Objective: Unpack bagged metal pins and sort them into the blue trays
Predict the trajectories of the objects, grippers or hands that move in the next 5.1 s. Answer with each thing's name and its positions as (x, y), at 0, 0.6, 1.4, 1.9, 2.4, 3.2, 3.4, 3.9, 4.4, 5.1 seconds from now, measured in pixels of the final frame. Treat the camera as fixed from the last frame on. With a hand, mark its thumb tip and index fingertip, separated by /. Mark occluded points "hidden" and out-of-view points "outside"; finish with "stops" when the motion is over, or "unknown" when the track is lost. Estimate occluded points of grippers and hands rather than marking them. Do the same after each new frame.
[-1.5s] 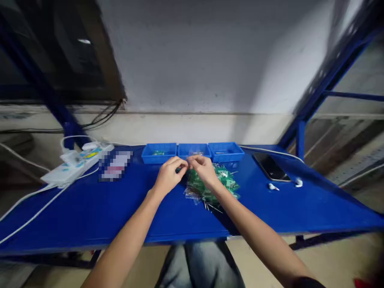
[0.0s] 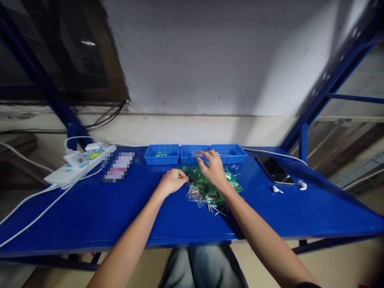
small clear bag of pins: (190, 182) (194, 164) (197, 158) (226, 136) hidden hidden hidden hidden hidden hidden
small clear bag of pins: hidden hidden hidden hidden (186, 186) (199, 150) (220, 136) hidden hidden hidden
small green bag of pins: hidden hidden hidden hidden hidden hidden hidden (181, 187) (184, 168) (191, 169)
left hand: (188, 178)/(187, 180) (189, 168)/(194, 170) (182, 171)/(180, 171) (191, 180)/(188, 179) (184, 183)/(181, 180) (187, 165)/(190, 163) (197, 173)/(192, 176) (182, 168)/(180, 171) (179, 165)/(178, 167) (182, 158)/(188, 170)
right hand: (199, 158)/(198, 152) (195, 163)/(197, 164) (195, 159)/(195, 164) (230, 142)/(228, 140) (201, 158)/(201, 157) (203, 152)/(203, 153) (220, 143)/(219, 137) (193, 162)/(192, 163) (190, 162)/(188, 167) (196, 168)/(190, 167)

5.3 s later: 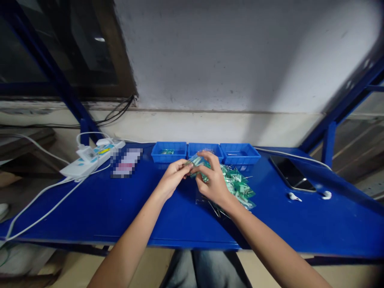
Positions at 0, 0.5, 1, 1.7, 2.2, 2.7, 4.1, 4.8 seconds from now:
small green bag of pins: (196, 163) (176, 154) hidden hidden hidden hidden hidden hidden
small green bag of pins: hidden (189, 171) (188, 169) (201, 165) (198, 162) (203, 161) (199, 160) (204, 160)
left hand: (193, 166)/(194, 168) (179, 152)/(180, 146) (185, 171)/(187, 163) (196, 169)/(207, 169) (190, 153)/(196, 158) (197, 163)/(199, 159) (190, 153)/(198, 160) (197, 165)/(203, 166)
right hand: (200, 175)/(191, 174) (223, 154)/(219, 154) (214, 157)/(211, 160) (203, 160)/(204, 167) (207, 166)/(203, 164) (207, 155)/(200, 163) (206, 163)/(203, 162) (208, 155)/(202, 163)

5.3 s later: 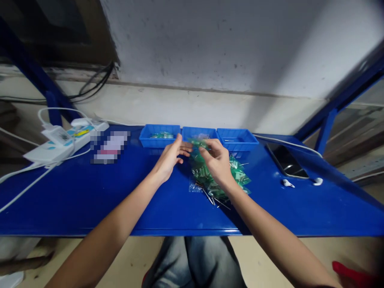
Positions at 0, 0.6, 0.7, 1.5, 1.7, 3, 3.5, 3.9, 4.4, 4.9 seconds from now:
small green bag of pins: (197, 145) (191, 144) (198, 145) (190, 141) (188, 144) hidden hidden hidden hidden hidden
small green bag of pins: hidden hidden hidden hidden hidden (202, 140) (175, 107) hidden hidden hidden
left hand: (185, 139)/(193, 148) (187, 146)/(191, 142) (190, 150)/(196, 146) (189, 147)/(190, 143) (188, 147)/(189, 143) (190, 156)/(191, 150) (194, 164)/(196, 157) (186, 151)/(191, 151) (188, 148)/(192, 141) (187, 144)/(191, 146)
right hand: (201, 149)/(198, 144) (198, 152)/(193, 146) (199, 144)/(195, 148) (202, 155)/(189, 145) (204, 153)/(192, 145) (208, 142)/(210, 142) (186, 121)/(179, 113) (199, 143)/(197, 143) (203, 143)/(203, 138) (201, 153)/(195, 152)

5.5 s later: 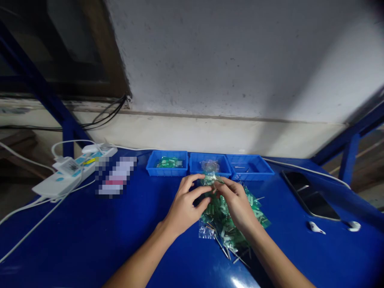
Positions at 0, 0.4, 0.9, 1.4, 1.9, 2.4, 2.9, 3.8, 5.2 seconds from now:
small green bag of pins: (210, 181) (199, 183) (209, 179) (197, 182) (210, 181) (196, 178) (131, 157) hidden hidden
left hand: (208, 198)/(214, 190) (197, 179)/(201, 178) (203, 192)/(214, 189) (188, 172)/(196, 181) (201, 192)/(211, 183) (195, 176)/(199, 181) (133, 163)/(126, 162) (191, 183)/(195, 180) (193, 134)/(204, 138)
right hand: (215, 181)/(210, 186) (211, 194)/(198, 182) (216, 178)/(214, 191) (210, 193)/(199, 187) (214, 177)/(208, 185) (210, 193)/(196, 187) (216, 184)/(216, 186) (223, 178)/(223, 180) (228, 129)/(218, 130)

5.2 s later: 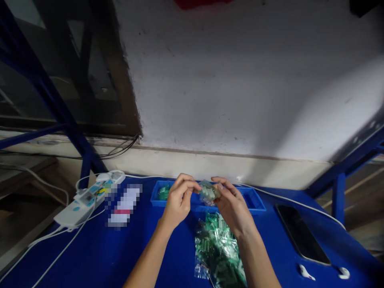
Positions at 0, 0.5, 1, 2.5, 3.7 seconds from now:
small green bag of pins: (208, 193) (212, 187) (210, 185) (202, 172) (182, 177)
left hand: (192, 186)/(201, 190) (194, 175)/(202, 193) (199, 186)/(204, 186) (200, 179)/(200, 180) (176, 181)/(180, 176)
right hand: (219, 184)/(213, 179) (221, 188)/(219, 188) (220, 179)/(211, 180) (210, 190)/(205, 180) (207, 202)/(201, 191)

